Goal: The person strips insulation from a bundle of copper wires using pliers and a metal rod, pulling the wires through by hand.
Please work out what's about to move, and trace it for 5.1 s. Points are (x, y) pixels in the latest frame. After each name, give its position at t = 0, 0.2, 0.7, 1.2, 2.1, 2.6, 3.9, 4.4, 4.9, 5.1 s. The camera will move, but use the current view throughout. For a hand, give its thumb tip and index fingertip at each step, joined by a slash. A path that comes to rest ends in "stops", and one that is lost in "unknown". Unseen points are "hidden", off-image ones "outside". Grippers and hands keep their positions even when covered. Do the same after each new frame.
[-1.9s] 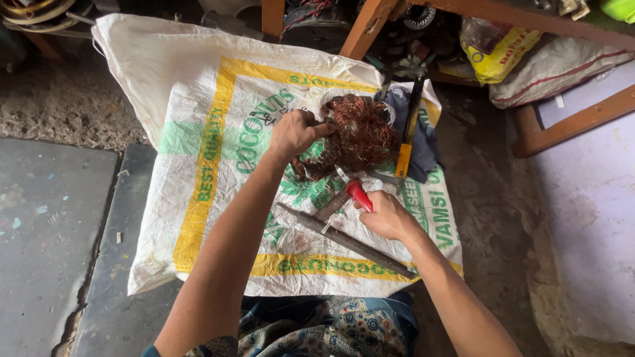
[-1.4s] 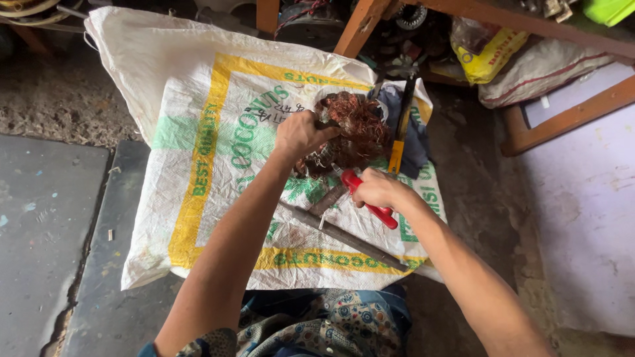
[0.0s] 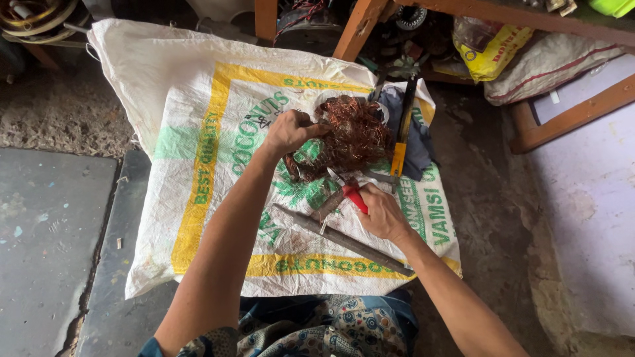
red-handled pliers: (353, 195) (352, 196) (334, 190) (345, 188) (340, 182) (356, 193) (325, 213) (359, 205) (357, 205) (354, 200)
right hand: (365, 207)/(356, 196) (363, 213)/(363, 201) (345, 210)/(340, 206) (351, 207)/(350, 193) (327, 199)/(341, 190) (342, 205)/(351, 202) (335, 224)/(328, 217) (363, 225)/(372, 205) (360, 223)/(353, 217) (362, 220)/(355, 214)

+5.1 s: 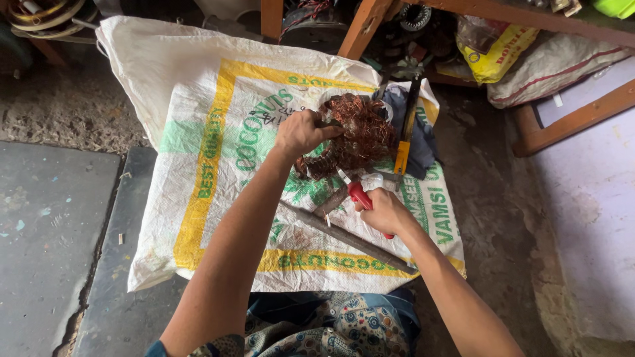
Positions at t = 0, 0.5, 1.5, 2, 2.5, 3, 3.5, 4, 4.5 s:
red-handled pliers: (360, 196) (355, 196) (353, 189) (362, 192) (364, 192) (348, 190) (354, 193) (363, 199) (359, 192)
right hand: (369, 216)/(362, 210) (370, 218)/(369, 213) (367, 205)/(366, 209) (369, 208)/(374, 210) (376, 209)/(375, 210) (362, 209)/(363, 205) (365, 211)/(366, 210) (369, 216)/(367, 214) (371, 210)/(368, 205)

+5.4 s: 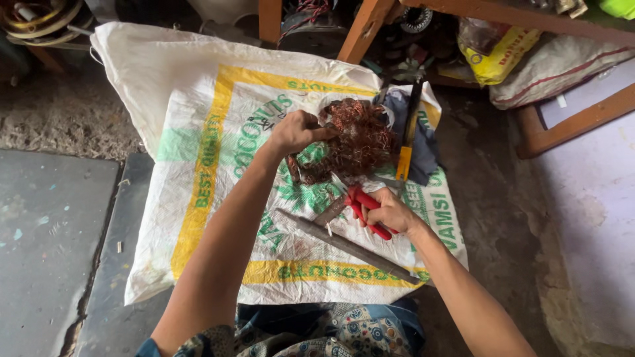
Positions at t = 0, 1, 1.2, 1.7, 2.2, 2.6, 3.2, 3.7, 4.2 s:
red-handled pliers: (363, 205) (354, 198) (357, 195) (363, 198) (360, 192) (358, 210) (358, 205) (347, 194) (349, 194)
right hand: (368, 222)/(366, 221) (362, 212)/(362, 207) (355, 203)/(369, 195) (345, 218)/(361, 206) (353, 209)/(369, 207) (351, 210)/(346, 215) (365, 222)/(353, 215) (355, 216)/(362, 206) (371, 209)/(364, 206)

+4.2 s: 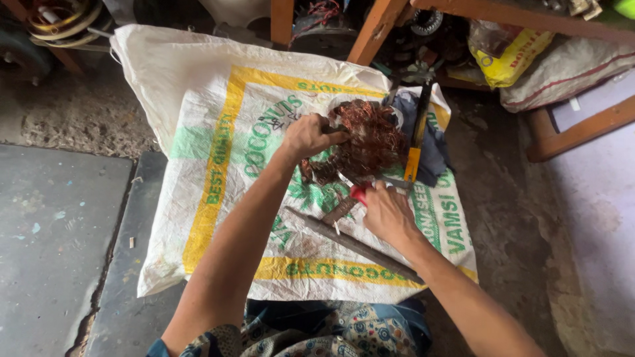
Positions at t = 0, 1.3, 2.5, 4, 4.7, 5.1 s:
red-handled pliers: (358, 194) (365, 200) (365, 203) (367, 204) (359, 193) (365, 183)
right hand: (380, 210)/(373, 207) (344, 215)/(365, 210) (363, 221)/(368, 204) (347, 214)/(359, 213) (351, 216)/(365, 211) (393, 198)/(388, 179)

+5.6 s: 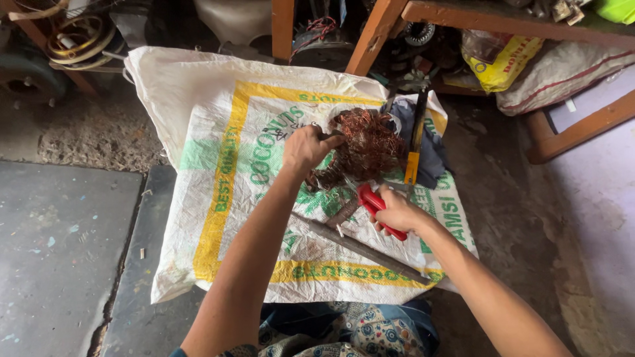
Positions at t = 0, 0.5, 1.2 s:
right hand: (380, 217)/(377, 200) (381, 219)/(375, 217) (359, 214)/(368, 210)

